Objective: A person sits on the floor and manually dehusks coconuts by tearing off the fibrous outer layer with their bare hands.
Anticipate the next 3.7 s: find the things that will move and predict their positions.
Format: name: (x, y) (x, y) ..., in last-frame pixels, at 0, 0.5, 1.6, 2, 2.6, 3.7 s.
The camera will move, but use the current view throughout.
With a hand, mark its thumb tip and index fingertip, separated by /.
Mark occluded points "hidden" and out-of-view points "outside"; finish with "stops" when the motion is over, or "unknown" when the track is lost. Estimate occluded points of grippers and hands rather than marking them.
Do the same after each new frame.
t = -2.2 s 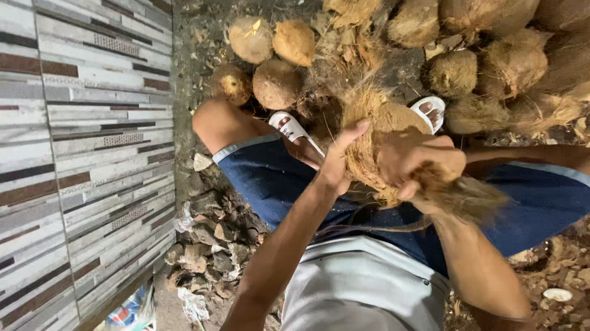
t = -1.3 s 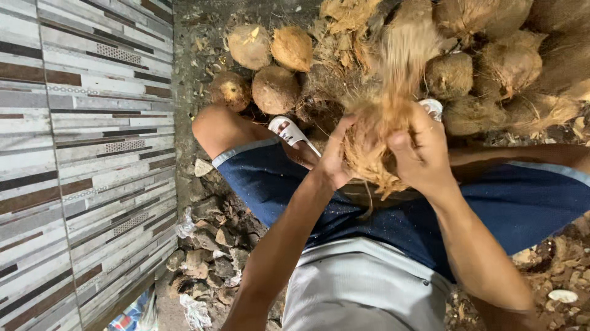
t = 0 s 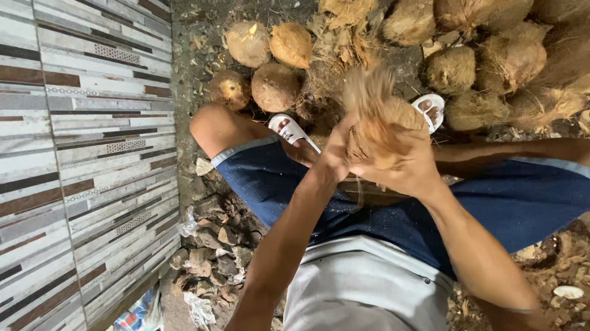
partly husked coconut: (387, 136) (383, 122) (358, 110) (352, 108) (345, 106) (311, 109)
long strip of coconut husk: (371, 106) (509, 62) (504, 58) (401, 56) (399, 56) (376, 58)
left hand: (367, 110)/(376, 119) (357, 103)/(382, 108) (330, 88)/(331, 105) (321, 83)/(334, 97) (329, 84)/(319, 98) (284, 94)/(285, 97)
right hand: (359, 172)/(375, 161) (449, 113)/(424, 136) (444, 104)/(426, 123) (382, 151)/(379, 153) (429, 111)/(406, 129) (374, 102)/(376, 96)

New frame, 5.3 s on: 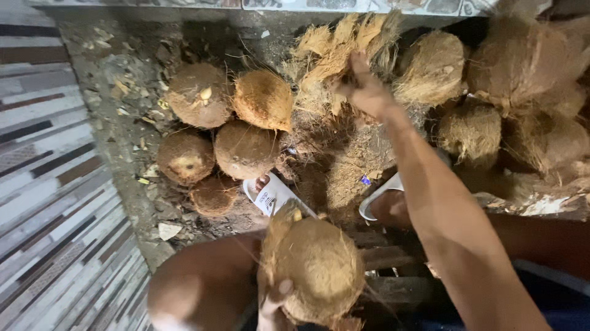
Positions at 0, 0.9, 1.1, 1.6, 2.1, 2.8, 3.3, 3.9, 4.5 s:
right hand: (331, 98)/(356, 54) outside/(398, 278) outside/(444, 310) outside outside outside outside outside outside

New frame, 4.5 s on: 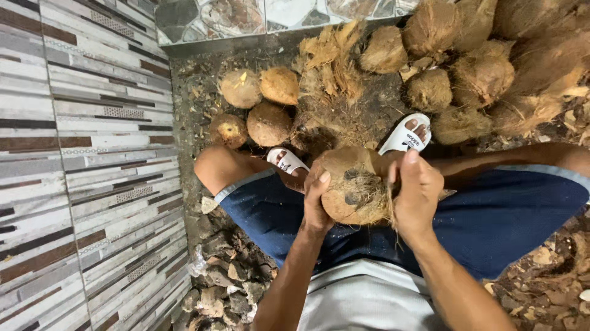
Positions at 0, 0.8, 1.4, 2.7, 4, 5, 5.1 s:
partly husked coconut: (355, 186) (354, 190) (353, 190) (349, 184) (348, 183) (360, 174) (362, 175)
short tuft of coconut husk: hidden hidden hidden hidden hidden (405, 220) (430, 207)
left hand: (325, 174)/(332, 155) (318, 174)/(336, 165) (320, 164)/(344, 160) (310, 167)/(339, 162) (312, 184)/(356, 171) (364, 170)/(339, 152) (353, 164)/(335, 154)
right hand: (421, 158)/(395, 190) (428, 168)/(388, 187) (433, 163)/(417, 211) (375, 180)/(381, 200) (445, 157)/(429, 192) (379, 186)/(379, 224) (399, 177)/(396, 218)

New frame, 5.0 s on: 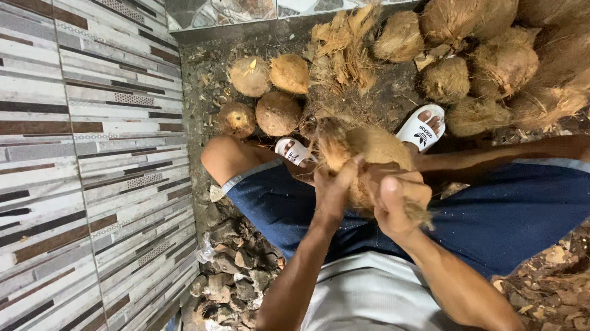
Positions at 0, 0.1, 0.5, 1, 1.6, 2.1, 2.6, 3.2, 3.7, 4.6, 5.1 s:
partly husked coconut: (369, 164) (371, 165) (369, 163) (370, 167) (364, 159) (357, 154) (352, 151) (340, 151) (326, 145) (303, 135) (309, 147)
short tuft of coconut husk: (415, 211) (442, 199) (406, 185) (489, 166) (471, 170) (465, 127) (450, 80) (392, 127) (401, 134) (428, 161) (389, 144)
left hand: (374, 160)/(348, 141) (363, 153)/(344, 144) (357, 153)/(336, 158) (349, 143)/(369, 147) (342, 144)/(357, 141) (327, 140)/(346, 134) (319, 140)/(341, 133) (304, 131)/(323, 133) (292, 138)/(304, 139) (260, 127)/(284, 119) (283, 136)/(280, 137)
right hand: (389, 176)/(388, 215) (410, 167)/(405, 209) (368, 201)/(373, 185) (473, 150)/(431, 188) (440, 162)/(413, 189) (390, 150)/(399, 141) (462, 118)/(437, 155) (391, 166)/(386, 196) (369, 169)/(378, 177) (374, 192)/(359, 177) (383, 181)/(380, 145)

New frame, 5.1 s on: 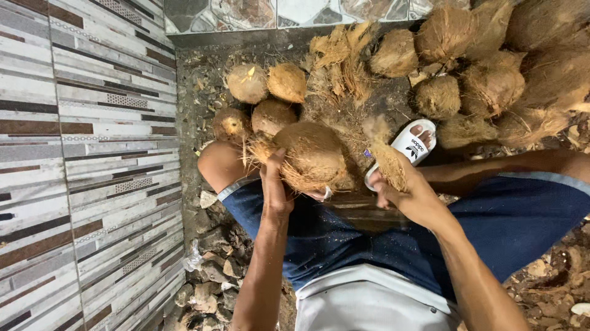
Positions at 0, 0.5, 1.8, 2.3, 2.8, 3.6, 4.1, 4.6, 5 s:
partly husked coconut: (309, 158) (313, 151) hidden hidden (313, 149) (380, 178) (372, 195) (364, 195) (365, 196)
short tuft of coconut husk: (386, 158) (360, 149) (358, 35) (356, 48) stops
left hand: (284, 147)/(279, 147) (303, 142)/(290, 144) unknown
right hand: (380, 194)/(378, 159) (369, 165)/(361, 164) (345, 57)/(367, 37) (329, 69)/(359, 70) (334, 61)/(361, 51) (393, 159)/(372, 151) (405, 182)/(384, 166) (419, 179)/(400, 206) (412, 175)/(403, 214)

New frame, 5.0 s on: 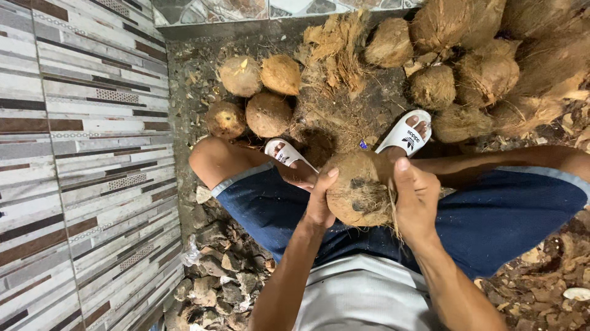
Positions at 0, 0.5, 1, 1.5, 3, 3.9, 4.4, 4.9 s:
partly husked coconut: (360, 188) (363, 186) (366, 182) (369, 212) (317, 167) (341, 185) (337, 216) (335, 206)
left hand: (341, 171)/(346, 157) (347, 173)/(344, 145) (349, 167)/(350, 155) (365, 172)/(377, 170) (290, 146)/(305, 147) (295, 168)/(311, 177) (299, 173)/(297, 181) (297, 169)/(296, 173)
right hand: (406, 166)/(398, 205) (420, 163)/(417, 205) (419, 165)/(406, 194) (379, 177)/(383, 211) (421, 112)/(393, 132) (351, 85)/(356, 72) (324, 57)/(370, 37) (327, 62)/(365, 56)

